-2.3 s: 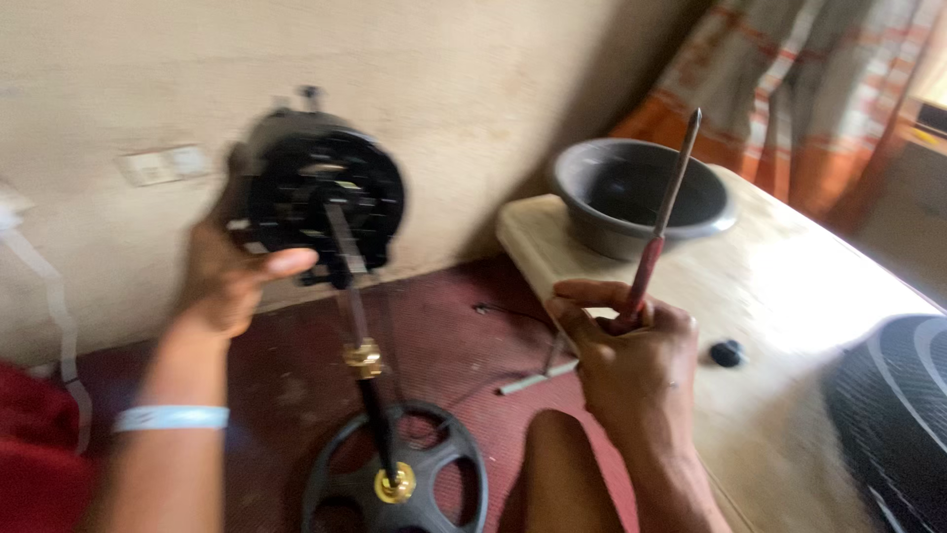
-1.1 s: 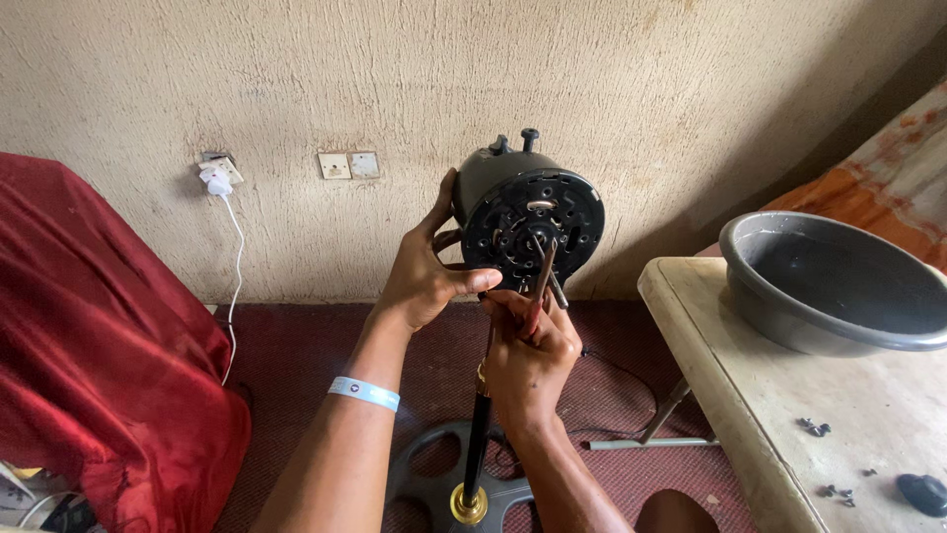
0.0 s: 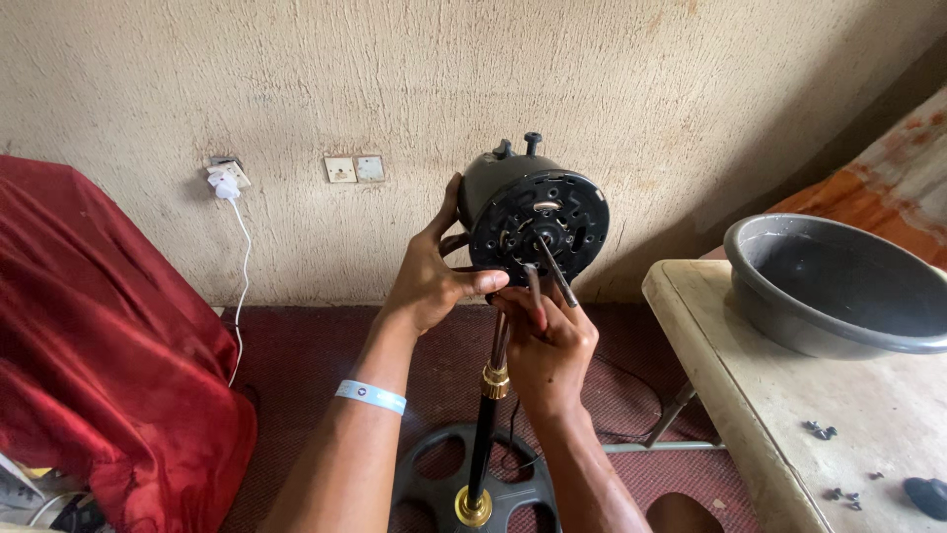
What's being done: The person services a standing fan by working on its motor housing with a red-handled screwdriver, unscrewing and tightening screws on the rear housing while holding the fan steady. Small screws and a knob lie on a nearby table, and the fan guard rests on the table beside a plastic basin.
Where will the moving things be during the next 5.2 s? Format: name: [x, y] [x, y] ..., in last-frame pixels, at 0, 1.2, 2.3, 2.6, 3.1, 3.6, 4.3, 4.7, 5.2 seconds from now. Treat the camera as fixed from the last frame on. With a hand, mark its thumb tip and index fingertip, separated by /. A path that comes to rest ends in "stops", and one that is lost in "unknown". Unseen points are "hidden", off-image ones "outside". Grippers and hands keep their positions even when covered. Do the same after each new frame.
red-handled screwdriver: [536, 301] [498, 315] [493, 333] [495, 343] [487, 331] [493, 320] [492, 328] [510, 325] [557, 374]
right hand: [506, 296]/[507, 288] [497, 302]/[509, 296] [500, 299]/[510, 291] [498, 301]/[503, 296] [506, 310]/[506, 297] [503, 302]/[512, 288] [500, 308]/[507, 289] [513, 346]/[519, 340] [585, 448]/[582, 381]

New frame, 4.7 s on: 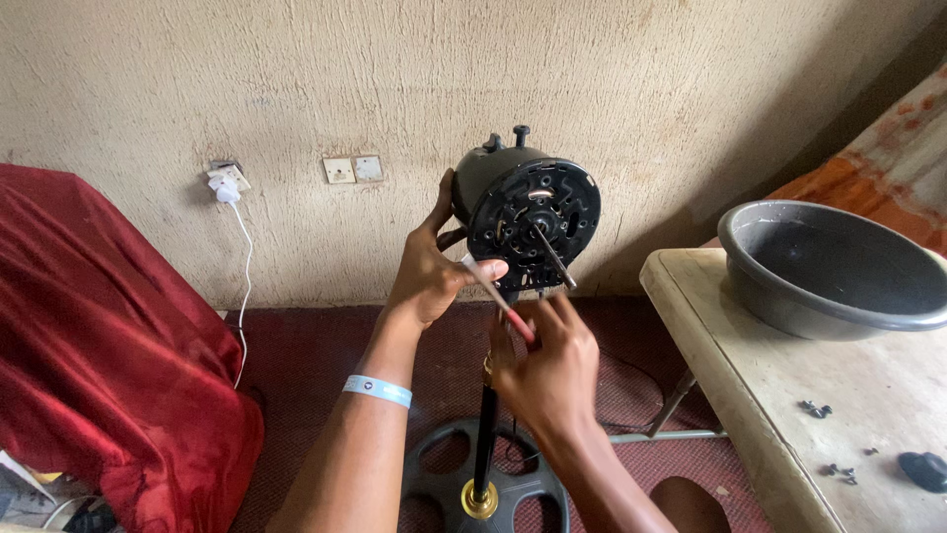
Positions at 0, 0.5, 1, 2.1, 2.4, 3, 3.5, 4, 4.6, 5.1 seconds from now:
red-handled screwdriver: [509, 312] [556, 357] [560, 353] [547, 350] [550, 339] [552, 337] [556, 338] [555, 338] [564, 340] [563, 335]
right hand: [513, 333]/[518, 327] [584, 427]/[580, 363] [597, 420]/[585, 375] [586, 415]/[589, 393] [594, 404]/[574, 370] [581, 383]/[589, 365] [590, 397]/[620, 421] [588, 383]/[612, 364] [590, 366]/[593, 349] [586, 370]/[582, 352]

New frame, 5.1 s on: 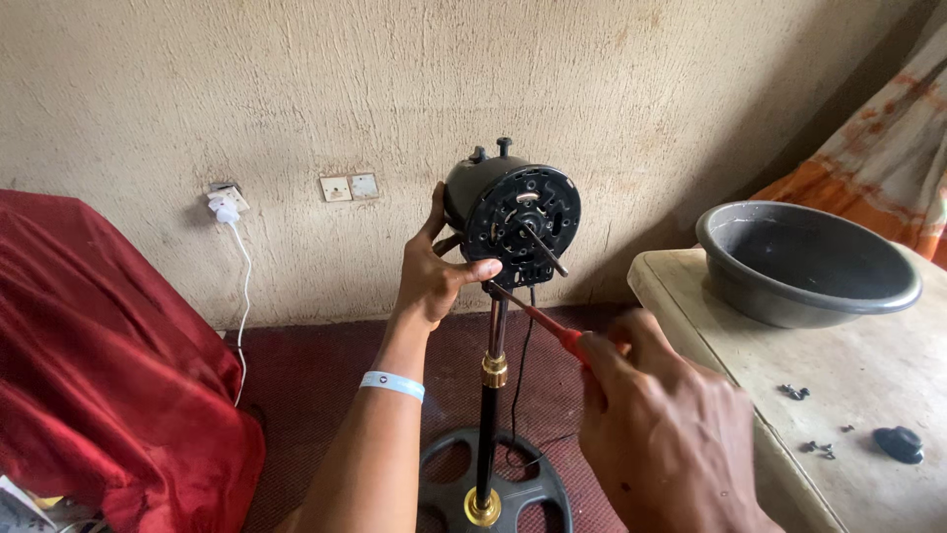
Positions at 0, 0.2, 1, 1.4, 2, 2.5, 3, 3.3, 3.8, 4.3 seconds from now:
red-handled screwdriver: [553, 327] [543, 334] [544, 339] [546, 332] [545, 335] [544, 340] [554, 332] [547, 344] [561, 338] [543, 343]
right hand: [576, 358]/[572, 343] [576, 386]/[606, 397] [569, 378]/[579, 374] [587, 369]/[596, 386] [584, 373]/[587, 371] [567, 385]/[578, 367] [580, 367]/[585, 351] [565, 385]/[579, 378] [596, 374]/[595, 347] [562, 383]/[571, 362]

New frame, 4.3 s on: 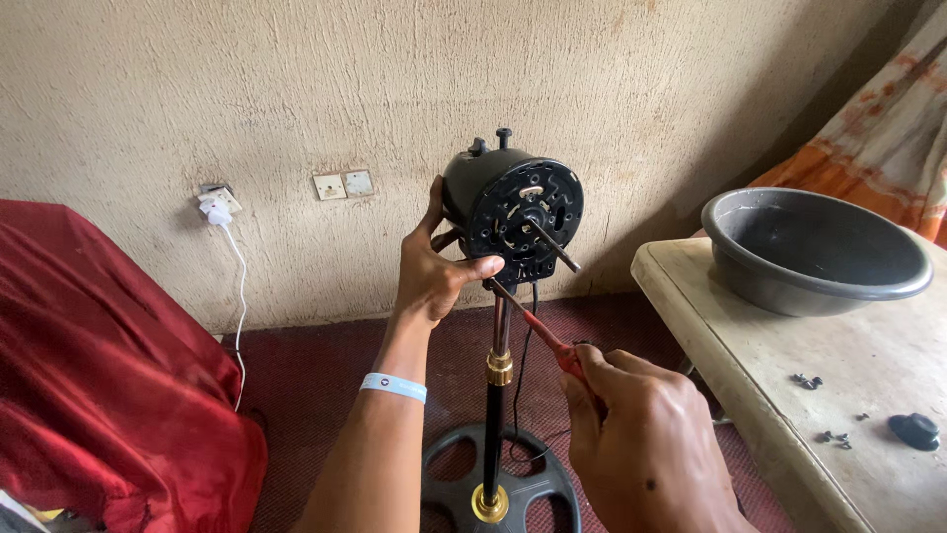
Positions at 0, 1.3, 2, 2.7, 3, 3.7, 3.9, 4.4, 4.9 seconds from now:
red-handled screwdriver: [550, 341] [576, 335] [661, 330] [897, 380] [936, 409] [908, 399] [945, 366] [824, 261] [692, 239]
left hand: [501, 267]/[440, 182] [498, 268]/[435, 181] [513, 332]/[455, 296] [795, 414]/[802, 381] [820, 416]/[830, 407] [868, 413]/[856, 415] [891, 394]/[884, 392] [734, 300]/[756, 269] [626, 286]/[637, 258]
right hand: [571, 381]/[580, 359] [605, 375]/[607, 357] [701, 357]/[693, 355] [908, 442]/[918, 422] [933, 459]/[942, 454] [894, 444]/[884, 451] [908, 414]/[900, 415] [766, 309]/[758, 317] [646, 293]/[641, 296]

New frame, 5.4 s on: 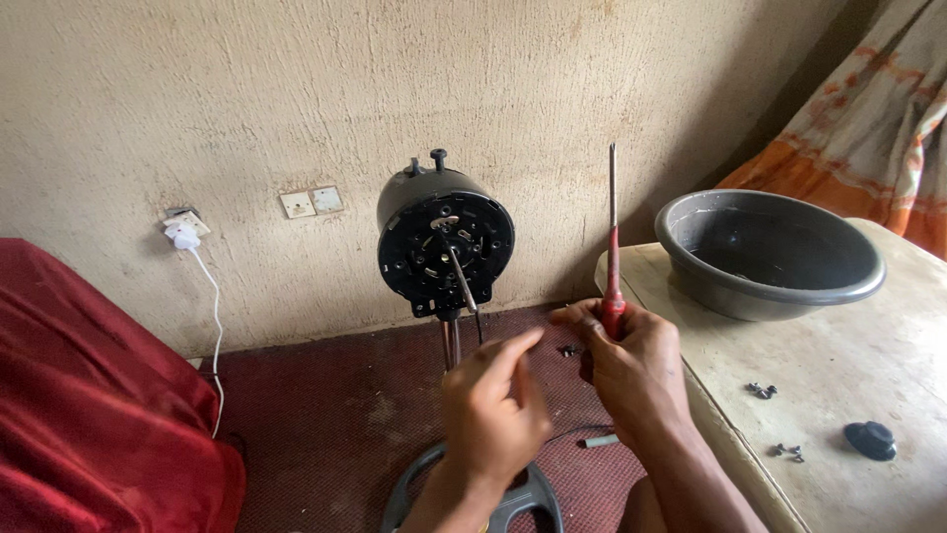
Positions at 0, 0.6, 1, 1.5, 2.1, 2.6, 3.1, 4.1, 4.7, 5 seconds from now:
red-handled screwdriver: [613, 261] [557, 225] [558, 215] [559, 211] [564, 161] [502, 147] [536, 149] [578, 250] [566, 247] [560, 235]
left hand: [518, 359]/[530, 332] [511, 297]/[381, 266] [495, 283]/[397, 258] [496, 283]/[397, 257] [498, 302]/[504, 299] [478, 307]/[489, 285] [484, 311]/[497, 304] [527, 308]/[532, 310] [486, 332]/[468, 326] [502, 299]/[417, 253]
right hand: [567, 314]/[560, 318] [525, 256]/[509, 268] [523, 247]/[515, 257] [523, 245]/[516, 252] [528, 215]/[527, 219] [496, 203]/[504, 200] [510, 208]/[512, 207] [541, 312]/[545, 309] [523, 295]/[515, 303] [511, 272]/[502, 280]

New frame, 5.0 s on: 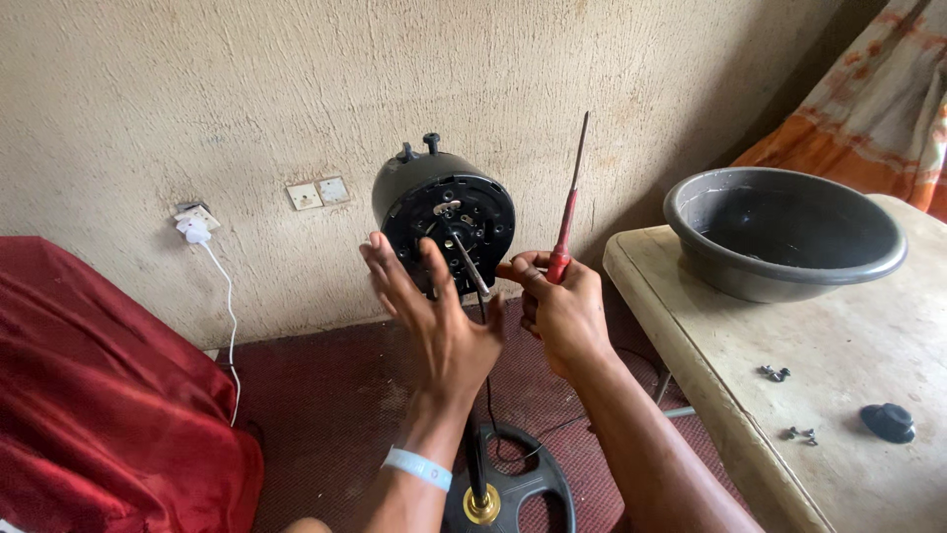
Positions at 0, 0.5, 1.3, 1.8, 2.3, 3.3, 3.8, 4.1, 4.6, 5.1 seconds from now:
red-handled screwdriver: [567, 219] [568, 210] [571, 220] [748, 276] [870, 402] [757, 269] [551, 234] [530, 244] [559, 261] [552, 261]
standing fan with black motor housing: [444, 222] [448, 223] [444, 226] [444, 226] [444, 226] [444, 226] [444, 226] [472, 229] [466, 233] [446, 239]
left hand: [509, 285]/[421, 241] [496, 265]/[432, 225] [467, 329]/[421, 304] [702, 364]/[694, 348] [845, 460]/[836, 445] [652, 348]/[673, 337] [436, 227]/[447, 201] [472, 203]/[474, 166] [469, 201]/[476, 165] [478, 221]/[507, 186]
right hand: [518, 258]/[508, 266] [523, 254]/[518, 259] [532, 269]/[526, 275] [698, 325]/[701, 321] [863, 465]/[857, 453] [690, 326]/[691, 326] [510, 289]/[506, 264] [486, 301]/[490, 279] [486, 299]/[492, 286] [481, 295]/[489, 277]

